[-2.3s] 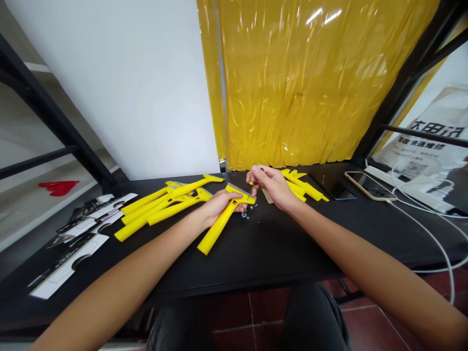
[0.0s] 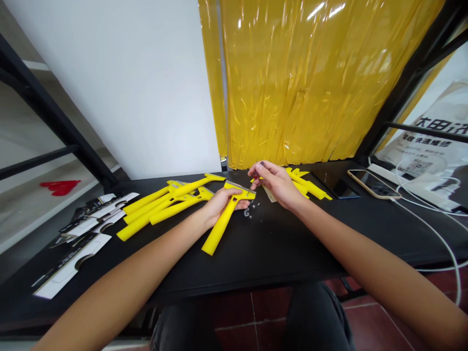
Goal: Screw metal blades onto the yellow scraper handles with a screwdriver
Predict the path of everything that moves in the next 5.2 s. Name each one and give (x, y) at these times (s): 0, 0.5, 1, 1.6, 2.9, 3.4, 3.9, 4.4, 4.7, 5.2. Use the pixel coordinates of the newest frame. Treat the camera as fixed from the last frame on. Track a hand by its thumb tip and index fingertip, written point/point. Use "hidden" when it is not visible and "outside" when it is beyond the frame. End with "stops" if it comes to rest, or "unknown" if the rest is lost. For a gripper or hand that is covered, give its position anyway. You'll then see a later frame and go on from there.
left hand: (243, 192)/(248, 191) (244, 192)/(247, 192) (244, 192)/(244, 190) (244, 193)/(243, 191) (247, 194)/(246, 196) (246, 197)/(246, 197) (247, 196)/(248, 196) (251, 200)/(250, 203) (252, 203)/(250, 207) (255, 204)/(251, 209)
right hand: (257, 166)/(253, 174) (259, 165)/(255, 165) (254, 170)/(254, 173) (249, 178)/(250, 175) (259, 164)/(253, 165) (262, 166)/(256, 164) (258, 170)/(252, 170) (260, 169)/(257, 169) (255, 175)/(247, 175) (255, 176)/(249, 176)

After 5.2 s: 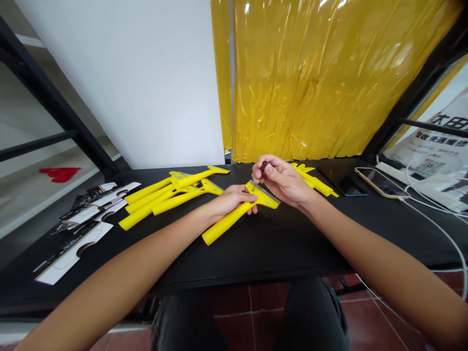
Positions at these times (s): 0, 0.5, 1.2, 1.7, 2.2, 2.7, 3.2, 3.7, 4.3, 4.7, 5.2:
yellow scraper with metal blade: (237, 214) (237, 213) (238, 217) (238, 217) (242, 222) (241, 222) (241, 222) (242, 221) (242, 222) (241, 222) (241, 218)
left hand: (261, 198)/(256, 202) (261, 197)/(251, 193) (265, 202)/(264, 192) (265, 201)/(266, 188) (269, 205)/(268, 187) (269, 204)/(267, 186) (268, 203)/(268, 187) (267, 203)/(267, 185) (268, 203)/(268, 188) (265, 196)/(265, 191) (263, 190)/(258, 192)
right hand: (264, 168)/(257, 168) (270, 156)/(263, 164) (269, 157)/(257, 165) (274, 150)/(267, 167) (280, 145)/(264, 167) (272, 151)/(264, 168) (277, 150)/(263, 172) (271, 156)/(263, 169) (274, 152)/(262, 170) (274, 152)/(262, 166) (276, 149)/(262, 161)

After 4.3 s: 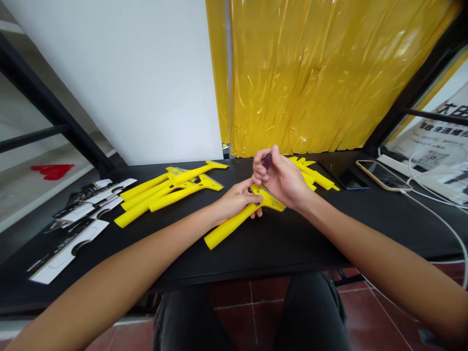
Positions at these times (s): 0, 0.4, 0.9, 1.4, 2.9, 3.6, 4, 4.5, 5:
yellow scraper with metal blade: (241, 217) (240, 217) (239, 213) (223, 197) (230, 195) (231, 195) (229, 193) stops
small dark-handled screwdriver: (265, 168) (264, 168) (265, 166) (275, 154) hidden hidden hidden hidden hidden
small yellow plastic blade cover: hidden hidden hidden hidden (255, 188) (254, 193) (253, 190) (257, 181) (308, 148)
left hand: (267, 198)/(268, 183) (265, 191)/(264, 186) (263, 185)/(257, 187) (248, 176)/(243, 173) (247, 194)/(255, 191) (246, 197)/(257, 178) (244, 197)/(257, 171) (242, 194)/(253, 168) (243, 192)/(253, 172)
right hand: (274, 144)/(261, 164) (274, 144)/(261, 160) (276, 142)/(261, 154) (267, 149)/(263, 152) (273, 195)/(264, 179) (257, 209)/(244, 173) (256, 204)/(246, 170) (264, 198)/(252, 164) (299, 157)/(305, 140)

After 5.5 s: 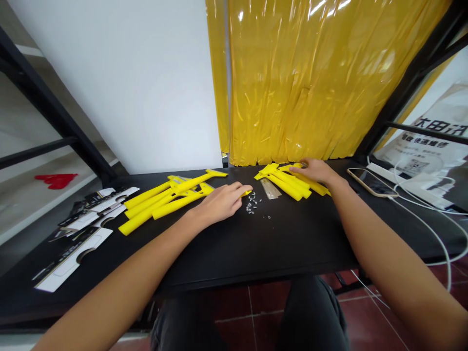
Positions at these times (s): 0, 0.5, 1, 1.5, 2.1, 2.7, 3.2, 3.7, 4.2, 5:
yellow scraper with metal blade: (224, 200) (221, 199) (221, 199) (223, 200) (238, 188) (188, 200) stops
small dark-handled screwdriver: hidden hidden (256, 185) (256, 185) (250, 197) hidden hidden (264, 162) (271, 168) (261, 175)
yellow scraper with metal blade: (200, 179) (200, 179) (200, 179) (200, 179) (200, 179) (200, 179) (209, 170) (220, 180) (227, 204) (228, 213)
left hand: (240, 199)/(252, 190) (238, 196)/(252, 189) (238, 186)/(246, 176) (239, 187)/(245, 176) (235, 166)/(230, 149) (206, 180)/(202, 180) (206, 175)/(217, 163) (234, 179)/(232, 172) (244, 181)/(242, 190) (246, 188)/(241, 196)
right hand: (290, 169)/(299, 164) (301, 163)/(302, 163) (248, 189)/(248, 186) (250, 188)/(248, 187) (235, 204)/(240, 202) (292, 177)/(295, 174) (286, 164)/(289, 164) (264, 166)/(258, 166) (270, 161)/(262, 167) (259, 173)/(255, 173)

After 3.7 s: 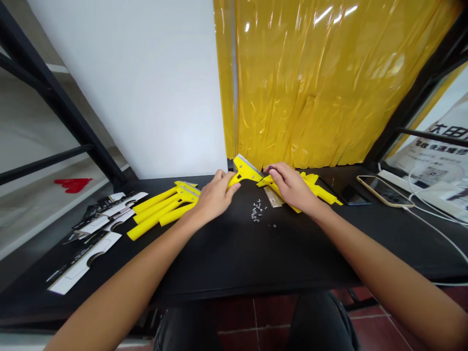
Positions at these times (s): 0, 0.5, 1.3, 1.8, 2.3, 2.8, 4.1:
small dark-handled screwdriver: (269, 170) (276, 176) (267, 183) (270, 190) (284, 183) (280, 186) (274, 182)
yellow scraper with metal blade: (225, 187) (232, 212) (233, 220) (230, 222) (240, 234) (241, 227) (240, 223)
left hand: (239, 185)/(237, 179) (250, 188)/(247, 198) (251, 195)/(246, 203) (254, 200)/(249, 211) (266, 207)/(261, 223) (261, 202)/(262, 219) (262, 202)/(255, 212)
right hand: (269, 173)/(264, 173) (275, 170)/(267, 175) (265, 181)/(260, 180) (270, 186)/(265, 190) (289, 170)/(280, 183) (292, 161)/(281, 185) (286, 161)/(272, 176)

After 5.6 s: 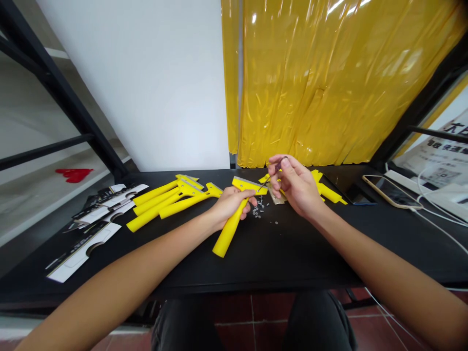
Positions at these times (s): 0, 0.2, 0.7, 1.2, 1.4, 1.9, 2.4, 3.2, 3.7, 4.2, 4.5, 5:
small dark-handled screwdriver: (275, 175) (276, 172) (273, 172) (275, 177) (286, 170) (287, 170) (272, 181) (270, 181) (269, 183) (277, 194) (274, 179) (278, 182)
yellow scraper with metal blade: (237, 214) (236, 212) (233, 208) (232, 209) (231, 206) (238, 212) (241, 217) (241, 217) (239, 216) (245, 238) (248, 225) (246, 222)
left hand: (258, 191)/(256, 202) (257, 190)/(254, 202) (250, 185)/(249, 197) (254, 188)/(245, 195) (252, 186)/(244, 193) (257, 187)/(254, 187) (263, 196)/(260, 195) (262, 195)/(259, 196) (264, 198)/(266, 204) (276, 228)/(274, 235) (274, 209)/(275, 212) (271, 203)/(268, 201)
right hand: (281, 162)/(273, 164) (281, 161)/(278, 166) (274, 167)/(270, 165) (269, 174)/(265, 183) (286, 163)/(280, 175) (289, 164)/(278, 170) (271, 176)/(268, 184) (266, 179)/(268, 175) (266, 184)/(267, 184) (275, 196)/(266, 201) (276, 176)/(272, 178) (292, 158)/(279, 184)

